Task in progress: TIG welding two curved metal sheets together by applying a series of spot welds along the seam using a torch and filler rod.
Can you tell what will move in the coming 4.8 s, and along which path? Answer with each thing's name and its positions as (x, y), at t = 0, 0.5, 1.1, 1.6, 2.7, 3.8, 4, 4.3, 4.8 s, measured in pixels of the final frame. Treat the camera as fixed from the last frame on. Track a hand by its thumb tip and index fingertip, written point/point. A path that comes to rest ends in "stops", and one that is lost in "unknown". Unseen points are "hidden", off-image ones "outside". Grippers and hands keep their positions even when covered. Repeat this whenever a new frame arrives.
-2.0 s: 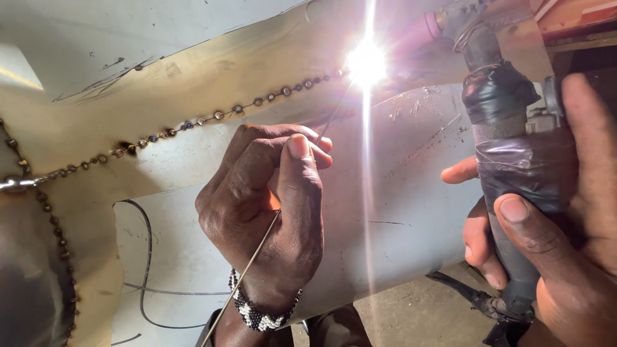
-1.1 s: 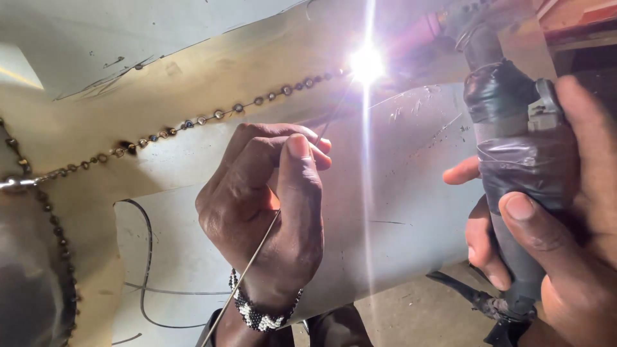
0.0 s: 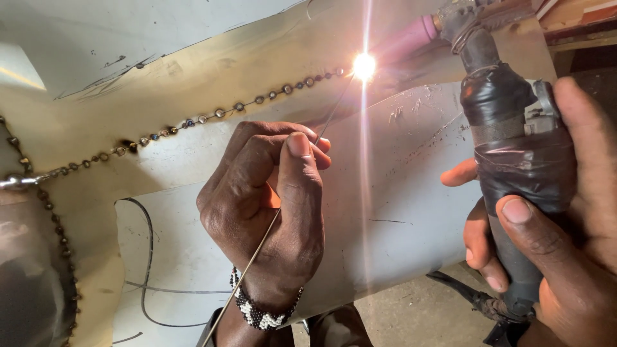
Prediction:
TIG torch with taped black handle and pink nozzle: (509, 150) (508, 148) (505, 149) (506, 151) (502, 149) (497, 149) stops
thin metal filler rod: (280, 210) (280, 210) (279, 211) (278, 213) (272, 213) (271, 214) (270, 213) (270, 213) (266, 217)
left hand: (292, 143)/(324, 171) (293, 141)/(321, 171) (291, 143)/(322, 169) (287, 145)/(318, 171) (282, 144)/(314, 177) (280, 141)/(312, 175) (279, 146)/(311, 178) (276, 145)/(313, 175) (271, 149)/(307, 177)
right hand: (518, 200)/(560, 75) (520, 198)/(563, 77) (515, 200)/(562, 75) (521, 200)/(562, 75) (514, 200)/(560, 76) (504, 202)/(558, 77) (502, 202)/(556, 78) (501, 202)/(559, 79) (497, 199)/(549, 78)

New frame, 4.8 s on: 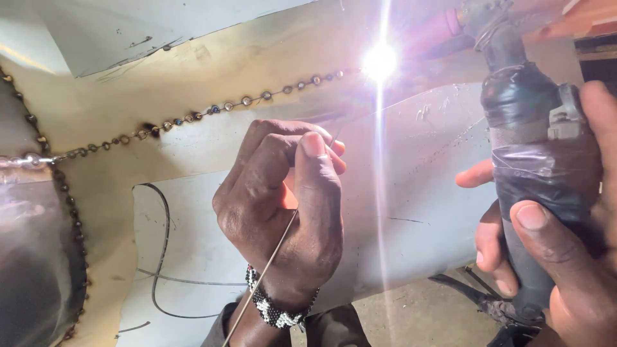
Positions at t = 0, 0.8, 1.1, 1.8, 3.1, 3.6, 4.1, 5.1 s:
TIG torch with taped black handle and pink nozzle: (528, 152) (523, 154) (522, 154) (521, 158) (518, 155) (517, 154) (516, 155) (512, 158)
thin metal filler rod: (297, 210) (296, 212) (296, 212) (292, 215) (284, 221) stops
left hand: (307, 140)/(338, 172) (308, 141)/(333, 173) (306, 140)/(334, 173) (302, 146)/(332, 175) (287, 168)/(329, 168) (285, 160)/(330, 172) (279, 156)/(328, 173) (277, 159)/(323, 178)
right hand: (530, 203)/(589, 83) (525, 205)/(589, 80) (526, 204)/(593, 82) (524, 210)/(592, 82) (521, 208)/(585, 83) (522, 205)/(588, 82) (519, 208)/(591, 80) (513, 209)/(576, 80)

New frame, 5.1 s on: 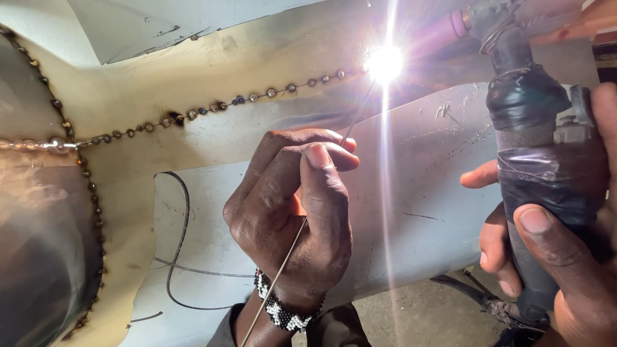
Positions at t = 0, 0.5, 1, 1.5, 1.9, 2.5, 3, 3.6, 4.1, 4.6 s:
TIG torch with taped black handle and pink nozzle: (533, 155) (530, 154) (529, 154) (527, 155) (526, 157) (523, 154) stops
thin metal filler rod: (310, 209) (308, 211) (307, 211) (304, 213) (304, 214) (301, 213) stops
left hand: (312, 147)/(351, 169) (307, 150)/(349, 174) (303, 149)/(345, 173) (302, 151)/(342, 173) (301, 150)/(344, 175) (299, 152)/(342, 176) (297, 151)/(341, 175) (294, 155)/(336, 176) stops
right hand: (535, 205)/(599, 81) (528, 200)/(574, 79) (524, 199)/(555, 89) (522, 200)/(550, 93) (518, 201)/(546, 94) (522, 198)/(573, 75) (517, 200)/(564, 78) (516, 205)/(567, 79) (512, 203)/(559, 82) (514, 201)/(568, 75)

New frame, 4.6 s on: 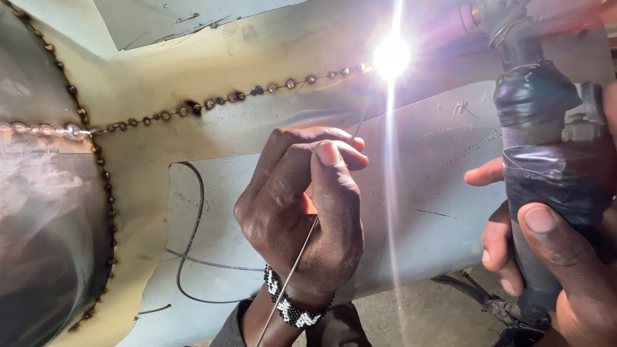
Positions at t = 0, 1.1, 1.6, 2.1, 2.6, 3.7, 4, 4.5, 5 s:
TIG torch with taped black handle and pink nozzle: (539, 152) (536, 155) (536, 153) (536, 152) (532, 154) (526, 156) (527, 158) (525, 156) (523, 156)
thin metal filler rod: (321, 208) (318, 210) (316, 211) (312, 214) (312, 213) (309, 214) stops
left hand: (320, 145)/(359, 171) (314, 147)/(354, 172) (312, 148)/(353, 174) (309, 153)/(350, 179) (307, 150)/(348, 176) (304, 151)/(348, 179) (304, 151)/(346, 176) (300, 154)/(342, 179) (301, 155)/(343, 180)
right hand: (535, 199)/(592, 73) (530, 197)/(548, 119) (533, 195)/(549, 105) (534, 195)/(563, 81) (526, 200)/(564, 88) (522, 205)/(565, 87) (525, 205)/(577, 84) (515, 203)/(542, 112) (516, 200)/(550, 99)

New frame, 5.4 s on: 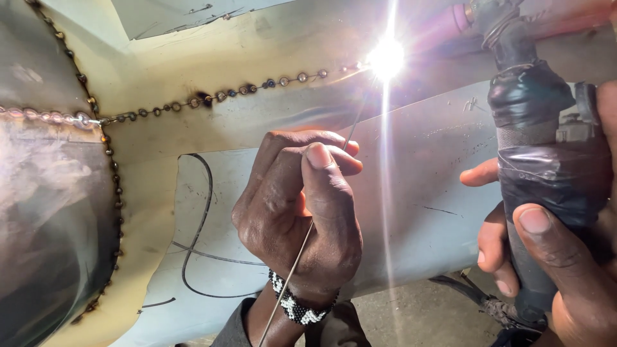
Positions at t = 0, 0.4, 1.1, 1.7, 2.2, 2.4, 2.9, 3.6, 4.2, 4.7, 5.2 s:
TIG torch with taped black handle and pink nozzle: (533, 153) (530, 152) (527, 156) (522, 154) (523, 156) (521, 155) (521, 155) (518, 155) (516, 158) (512, 158) (511, 155)
thin metal filler rod: (316, 212) (316, 212) (313, 213) (313, 211) (310, 214) (310, 213) (307, 217) (302, 219) stops
left hand: (311, 150)/(351, 176) (311, 147)/(351, 175) (307, 150)/(347, 176) (306, 149)/(345, 180) (303, 149)/(346, 178) (302, 152)/(345, 180) (297, 153)/(343, 177) (290, 157)/(337, 181) (287, 157)/(334, 180) stops
right hand: (528, 198)/(561, 95) (525, 200)/(553, 109) (518, 202)/(537, 130) (513, 200)/(546, 103) (514, 204)/(540, 124) (515, 201)/(539, 119) (512, 201)/(545, 100) (509, 201)/(536, 105) (507, 207)/(542, 104) (503, 209)/(540, 99) (507, 205)/(562, 77)

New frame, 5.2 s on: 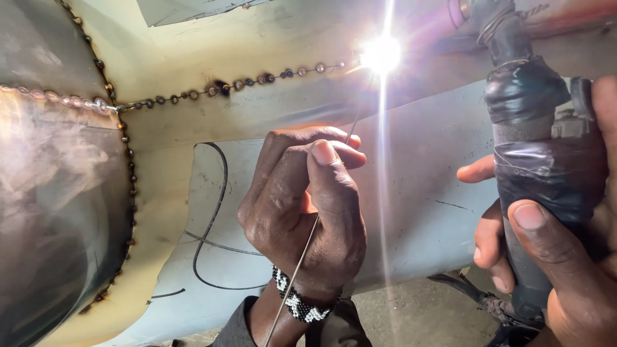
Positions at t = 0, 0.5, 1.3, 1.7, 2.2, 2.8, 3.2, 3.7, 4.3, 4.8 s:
thin metal filler rod: (321, 207) (320, 207) (319, 207) (317, 210) (317, 209) (310, 211) stops
left hand: (315, 147)/(354, 168) (314, 146)/(353, 167) (311, 146)/(353, 171) (311, 147)/(353, 170) (309, 147)/(351, 172) (302, 151)/(349, 163) (310, 163)/(347, 160) (303, 162)/(344, 165) stops
right hand: (527, 197)/(582, 72) (520, 195)/(551, 102) (518, 197)/(557, 86) (517, 194)/(548, 96) (518, 198)/(548, 100) (520, 196)/(573, 74) (521, 199)/(557, 86) (513, 197)/(547, 91) (516, 202)/(550, 94) (510, 202)/(538, 102)

